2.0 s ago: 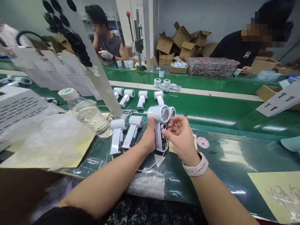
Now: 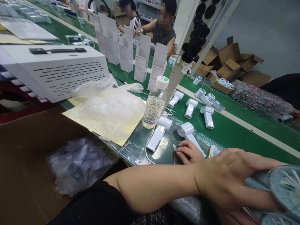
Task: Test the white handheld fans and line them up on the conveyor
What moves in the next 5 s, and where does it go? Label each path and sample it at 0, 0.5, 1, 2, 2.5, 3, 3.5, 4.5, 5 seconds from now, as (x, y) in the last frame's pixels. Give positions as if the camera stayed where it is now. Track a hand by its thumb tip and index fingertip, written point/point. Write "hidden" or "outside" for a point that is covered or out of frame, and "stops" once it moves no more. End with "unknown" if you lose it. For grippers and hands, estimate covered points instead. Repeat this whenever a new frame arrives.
white handheld fan: (285, 191) (286, 196) (234, 132) (224, 140) (223, 140) (222, 140) (224, 145) (224, 144) (219, 142)
white handheld fan: (262, 187) (259, 192) (238, 106) (247, 137) (245, 137) (244, 133) (252, 146) (248, 143) (242, 140)
thin metal blade: (175, 154) hidden hidden (238, 150) (237, 149) (236, 149) (237, 155) (240, 151) (235, 150)
left hand: outside/(268, 206) outside/(263, 204) (231, 137)/(226, 123) (219, 122)/(230, 145) (217, 122)/(229, 146) (221, 125)/(227, 142) (224, 129)/(229, 151) (219, 125)/(221, 151) (215, 125)/(219, 147)
right hand: (177, 151)/(174, 152) (176, 156)/(176, 154) (203, 154)/(201, 156) (239, 153)/(233, 154) (238, 152)/(233, 155) (237, 152)/(230, 154) (237, 158)/(234, 164) (239, 154)/(233, 158) (238, 154)/(228, 153)

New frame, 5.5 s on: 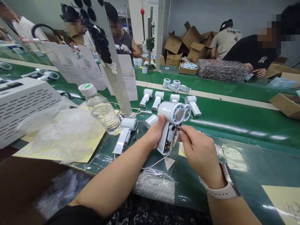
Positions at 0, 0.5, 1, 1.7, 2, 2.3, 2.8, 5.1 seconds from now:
white handheld fan: (169, 125) (171, 128) (169, 127) (156, 120) (157, 123) (159, 125) (161, 126) (164, 121)
white handheld fan: (184, 116) (193, 122) (186, 119) (151, 113) (143, 119) (138, 121) (141, 121) (150, 115)
thin metal blade: (179, 128) (179, 132) (173, 138) hidden hidden hidden hidden (139, 132)
left hand: (159, 113)/(177, 126) (160, 113)/(179, 142) (156, 111)/(174, 131) (141, 105)/(163, 116) (144, 105)/(163, 115) (147, 107)/(163, 119) (151, 109)/(167, 117) (152, 111)/(172, 123)
right hand: (182, 132)/(176, 133) (180, 134)/(179, 144) (176, 138)/(174, 144) (153, 111)/(164, 118) (129, 85)/(142, 92) (106, 51)/(112, 58) (101, 47)/(105, 52) (173, 110)/(177, 116)

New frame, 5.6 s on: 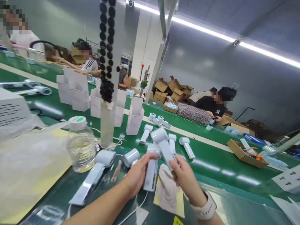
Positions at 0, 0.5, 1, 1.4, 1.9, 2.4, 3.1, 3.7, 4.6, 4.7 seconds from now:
white handheld fan: (151, 167) (151, 165) (150, 163) (150, 162) (136, 152) (134, 154) (138, 154) (137, 155) (140, 152) (140, 152)
white handheld fan: (164, 147) (192, 132) (178, 126) stops
white handheld fan: (187, 147) (187, 147) (187, 144) (163, 158) (147, 151) (147, 150) (147, 152) stops
white handheld fan: (172, 142) (172, 142) (172, 142) (172, 142) (172, 142) (172, 142) (172, 142) (172, 142) (186, 147) (185, 145)
white charging cable: (134, 211) (134, 211) (134, 211) (134, 211) outside outside outside outside (130, 220) (130, 220)
right hand: (169, 157)/(169, 164) (192, 138)/(194, 137) (188, 148)/(191, 144) (163, 166)/(165, 153) (144, 182)/(144, 182) (143, 186)/(142, 184) (144, 182)/(143, 198) (148, 178)/(145, 195) (183, 152)/(182, 153) (174, 146)/(177, 150)

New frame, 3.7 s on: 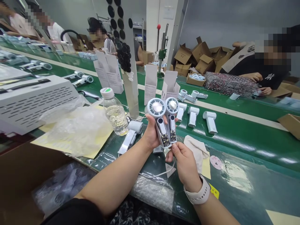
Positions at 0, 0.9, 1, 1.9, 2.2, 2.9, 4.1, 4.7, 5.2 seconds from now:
white handheld fan: (160, 120) (162, 120) (162, 121) (164, 122) (163, 121) (166, 125) (185, 163) (173, 132) (188, 134)
white handheld fan: (172, 117) (171, 120) (171, 121) (171, 123) (172, 122) (179, 125) (191, 173) (187, 137) (203, 127)
white handheld fan: (210, 121) (212, 119) (210, 117) (193, 148) (193, 148) (193, 148) (193, 148) hidden hidden
white handheld fan: (181, 111) (181, 111) (181, 111) (181, 111) (187, 112) (204, 164) hidden (203, 171) (203, 171)
white wiping cloth: (197, 152) (197, 152) (197, 152) (197, 152) (197, 152) (197, 152) (208, 169) (196, 155) (197, 159)
white charging cable: (157, 175) (158, 169) stops
left hand: (147, 114)/(166, 125) (155, 110)/(166, 119) (156, 111)/(166, 119) (158, 113)/(167, 120) (158, 112)/(168, 121) (159, 111)/(170, 127) (192, 142)/(198, 167) (169, 115)/(177, 140) (188, 138)/(187, 134)
right hand: (172, 142)/(169, 154) (207, 124)/(206, 125) (197, 118)/(200, 123) (192, 131)/(194, 130) (182, 121)/(183, 118) (203, 148)/(199, 148) (198, 152)/(191, 139) (204, 136)/(196, 137) (192, 150)/(189, 136)

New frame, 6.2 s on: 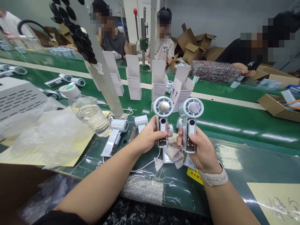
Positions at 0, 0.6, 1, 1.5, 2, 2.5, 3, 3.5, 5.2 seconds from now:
white handheld fan: (163, 120) (164, 121) (161, 120) (160, 121) (156, 122) (168, 126) (168, 126) (173, 127) (121, 120)
white handheld fan: (191, 122) (190, 124) (190, 127) (192, 126) (192, 127) (191, 131) (193, 134) (197, 131) (269, 149)
left hand: (170, 133)/(166, 121) (170, 134)/(167, 122) (168, 127)/(166, 120) (167, 126)/(165, 120) (165, 119)/(160, 119) (167, 132)/(164, 121) (167, 122)/(175, 133) (172, 130)/(175, 123) (138, 145)/(144, 135)
right hand: (188, 131)/(183, 132) (182, 135)/(183, 127) (188, 130)/(183, 127) (196, 129)/(184, 123) (198, 126)/(186, 132) (200, 125)/(184, 125) (198, 127)/(188, 137) (203, 130)/(193, 131) (265, 169)/(264, 158)

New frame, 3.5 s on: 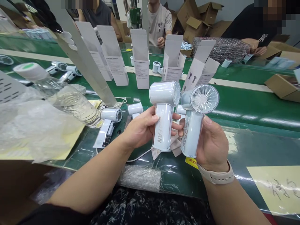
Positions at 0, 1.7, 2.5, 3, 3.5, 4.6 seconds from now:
white handheld fan: (164, 114) hidden (150, 122) (170, 121) (263, 134) hidden
white handheld fan: (196, 117) (291, 136) (172, 128) (181, 134) (282, 135) outside
white handheld fan: (162, 133) (162, 133) (162, 133) (162, 133) (162, 133) (149, 107)
white handheld fan: (135, 112) (135, 112) (135, 112) (135, 112) (140, 123) (130, 107)
left hand: (165, 117)/(171, 109) (104, 142)/(126, 126) (135, 95)/(165, 102) (155, 117)/(170, 107) (144, 109)/(137, 97) (124, 89)/(143, 105)
right hand: (203, 116)/(192, 118) (289, 165)/(290, 150) (171, 124)/(169, 114) (150, 144)/(179, 106) (261, 138)/(271, 131) (153, 88)/(160, 81)

